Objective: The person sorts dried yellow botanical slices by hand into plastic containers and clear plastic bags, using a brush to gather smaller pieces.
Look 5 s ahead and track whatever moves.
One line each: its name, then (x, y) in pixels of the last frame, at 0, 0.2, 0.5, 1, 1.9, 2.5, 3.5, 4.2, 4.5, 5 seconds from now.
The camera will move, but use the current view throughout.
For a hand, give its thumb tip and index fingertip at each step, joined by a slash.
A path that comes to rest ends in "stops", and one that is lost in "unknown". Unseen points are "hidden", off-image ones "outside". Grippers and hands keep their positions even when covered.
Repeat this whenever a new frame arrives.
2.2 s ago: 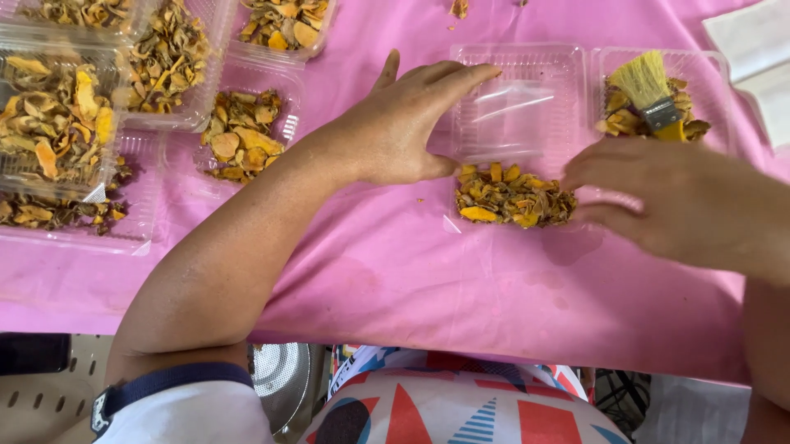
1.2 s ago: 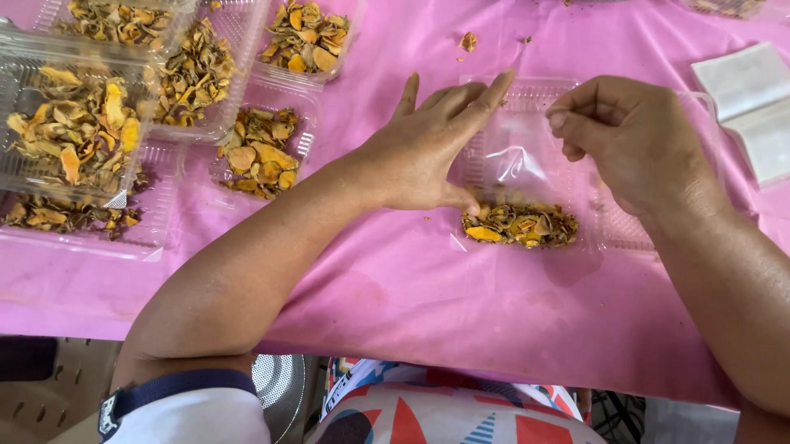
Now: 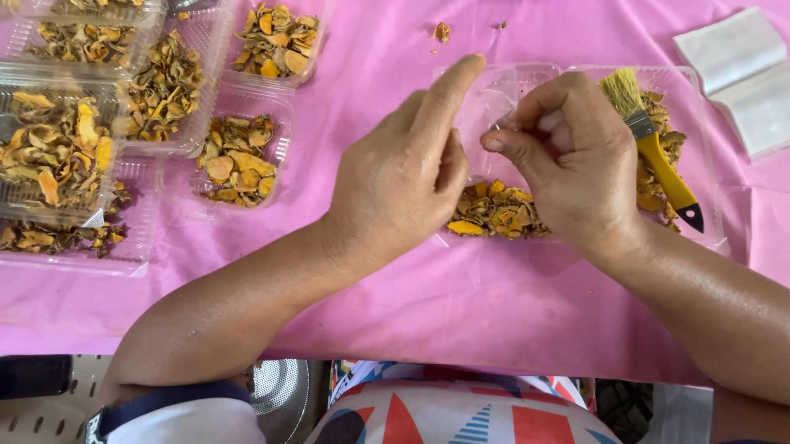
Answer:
small clear plastic bag: (486, 117) (475, 107) (425, 102) (441, 88) (507, 142) (474, 129) (466, 130) (466, 137) (474, 133) (478, 131)
left hand: (440, 137)/(470, 63) (417, 127)/(450, 43) (498, 157)/(543, 131) (476, 166)/(549, 141) (490, 210)/(488, 45) (462, 189)/(445, 17) (456, 209)/(463, 75) (464, 197)/(490, 84) (489, 195)/(506, 154) (474, 165)/(469, 138)
right hand: (483, 135)/(524, 122) (517, 129)/(525, 104) (507, 119)/(530, 47) (485, 117)/(480, 81) (492, 124)/(469, 103) (520, 112)/(504, 88) (509, 106)/(503, 106) (551, 207)/(538, 187) (530, 238)/(491, 183) (528, 221)/(492, 205)

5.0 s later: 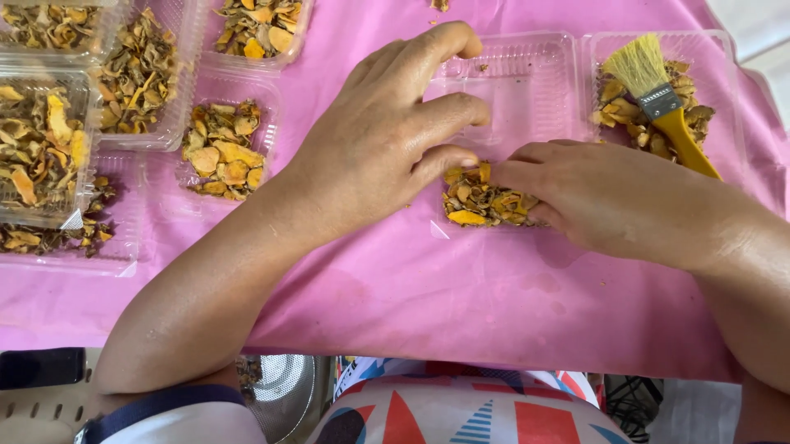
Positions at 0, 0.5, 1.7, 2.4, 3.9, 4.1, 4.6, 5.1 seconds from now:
small clear plastic bag: (481, 113) (483, 112) (477, 117) (472, 111) (464, 102) (465, 102) (456, 105) (450, 129)
bunch of dried yellow slices: (491, 200) (488, 198) (533, 136) (489, 112) (523, 179) (566, 151) (501, 104) (479, 199)
left hand: (477, 152)/(471, 123) (453, 142)/(432, 153) (459, 154)/(473, 159) (489, 162)/(479, 174) (470, 156)/(469, 163) (466, 157)/(471, 163) (473, 155)/(472, 167) (460, 119)/(457, 121)
right hand: (537, 210)/(498, 192) (527, 208)/(473, 178) (548, 138)/(520, 131) (491, 120)/(474, 96) (549, 181)/(515, 167) (569, 169)/(550, 148) (492, 123)/(466, 93) (577, 102)/(545, 92)

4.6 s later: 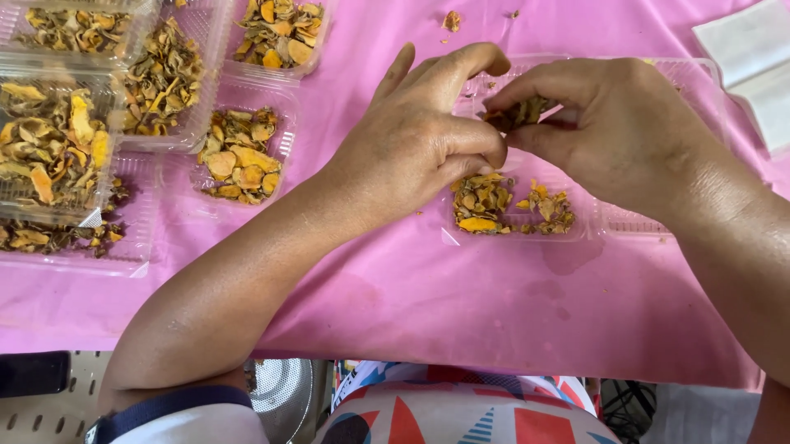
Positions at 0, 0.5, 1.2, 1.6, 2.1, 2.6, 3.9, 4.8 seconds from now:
small clear plastic bag: (475, 113) (469, 136) (473, 136) (473, 142) (476, 141) (463, 148) (416, 100) (444, 156)
bunch of dried yellow slices: (518, 113) (494, 203) (486, 204) (515, 195) (571, 111) (503, 144) (402, 117) (418, 161)
left hand: (489, 161)/(489, 172) (478, 127)/(477, 128) (479, 133)/(480, 142) (475, 138)/(477, 149) (467, 134)/(481, 144) (487, 137)/(489, 150) (413, 38)/(414, 27) (462, 135)/(465, 141)
right hand: (507, 132)/(484, 103) (586, 115)/(556, 105) (495, 186)/(463, 185) (527, 179)/(505, 175) (592, 87)/(586, 66) (507, 128)/(478, 126) (469, 210)/(455, 167) (504, 221)/(475, 210)

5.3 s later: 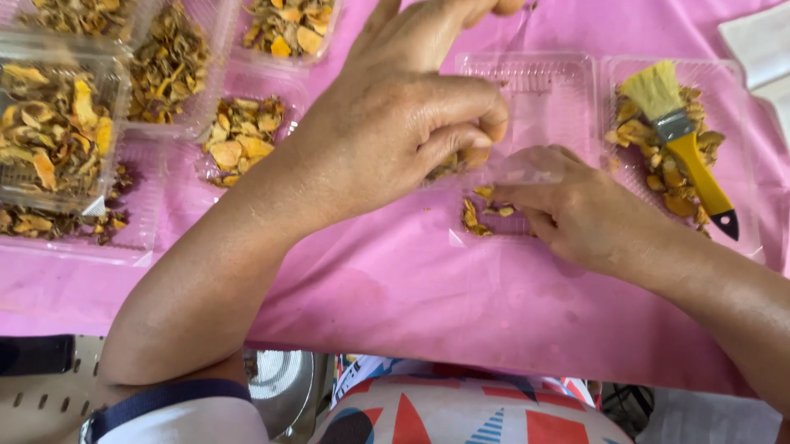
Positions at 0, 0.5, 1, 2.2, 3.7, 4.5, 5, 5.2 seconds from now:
small clear plastic bag: (475, 160) (500, 162) (488, 170) (418, 115) (445, 148) (467, 149) (472, 164) (470, 165)
bunch of dried yellow slices: (447, 166) (462, 170) (617, 116) (415, 117) (442, 149) (440, 155) (443, 165) (444, 166)
left hand: (487, 136)/(484, 136) (491, 155)/(483, 159) (488, 167)/(484, 164) (449, 57)/(444, 72) (467, 129)/(476, 131) (470, 132)/(470, 138) (471, 150)/(478, 161) (472, 149)/(474, 164)
right hand: (525, 205)/(491, 192) (542, 183)/(509, 181) (620, 135)/(611, 100) (502, 190)/(493, 177) (594, 226)/(543, 219) (568, 214)/(483, 178) (530, 201)/(512, 205) (526, 189)/(508, 185)

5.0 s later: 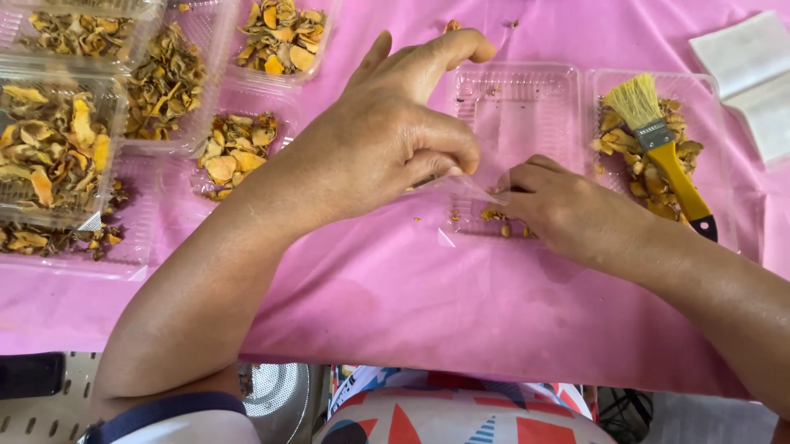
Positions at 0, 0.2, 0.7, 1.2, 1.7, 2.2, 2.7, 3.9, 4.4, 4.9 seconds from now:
small clear plastic bag: (457, 179) (455, 180) (450, 180) (465, 167) (429, 184) (431, 151) (437, 100) (454, 130) (472, 159) (470, 163)
clear plastic clamshell container: (516, 150) (516, 150) (516, 150) (516, 150) (516, 150) (516, 150) (516, 150) (516, 150) (528, 163) (528, 162)
bunch of dried yellow slices: (430, 180) (430, 181) (541, 183) (510, 155) (426, 184) (426, 169) (435, 119) (424, 134) (433, 160) (429, 163)
left hand: (455, 166)/(462, 176) (457, 164)/(458, 179) (454, 163)/(461, 176) (465, 182)/(469, 203) (463, 155)/(473, 166) (425, 60)/(417, 58) (422, 175)/(457, 14) (440, 193)/(462, 45) (424, 205)/(479, 68) (412, 208)/(480, 74)
right hand: (518, 213)/(500, 217) (513, 201)/(495, 198) (551, 187)/(531, 167) (516, 151)/(498, 128) (508, 140)/(454, 133) (481, 100)/(475, 104) unknown

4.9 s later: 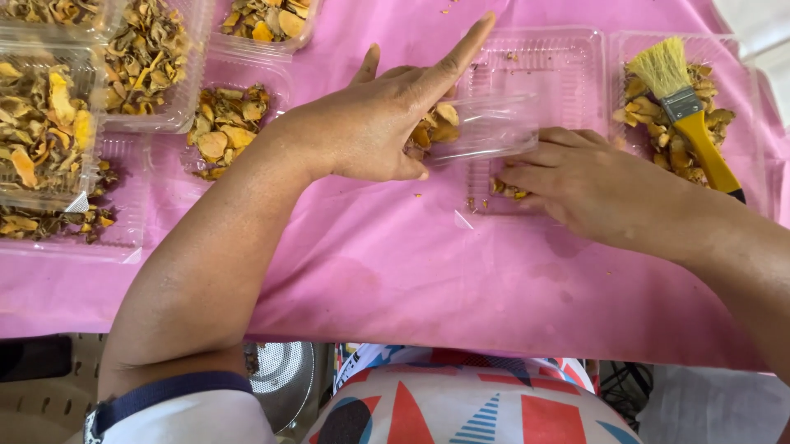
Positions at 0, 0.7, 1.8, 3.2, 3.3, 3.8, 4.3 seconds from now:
bunch of dried yellow slices: (432, 127) (436, 128) (439, 129) (448, 134) stops
left hand: (415, 176)/(488, 25) (419, 193)/(488, 27) (426, 197)/(496, 32) (431, 200)/(500, 44) stops
right hand: (526, 202)/(506, 184) (599, 211)/(534, 203) (562, 195)/(533, 195) (567, 197)/(542, 174) (567, 192)/(545, 180) (583, 182)/(566, 183) (599, 194)/(558, 193)

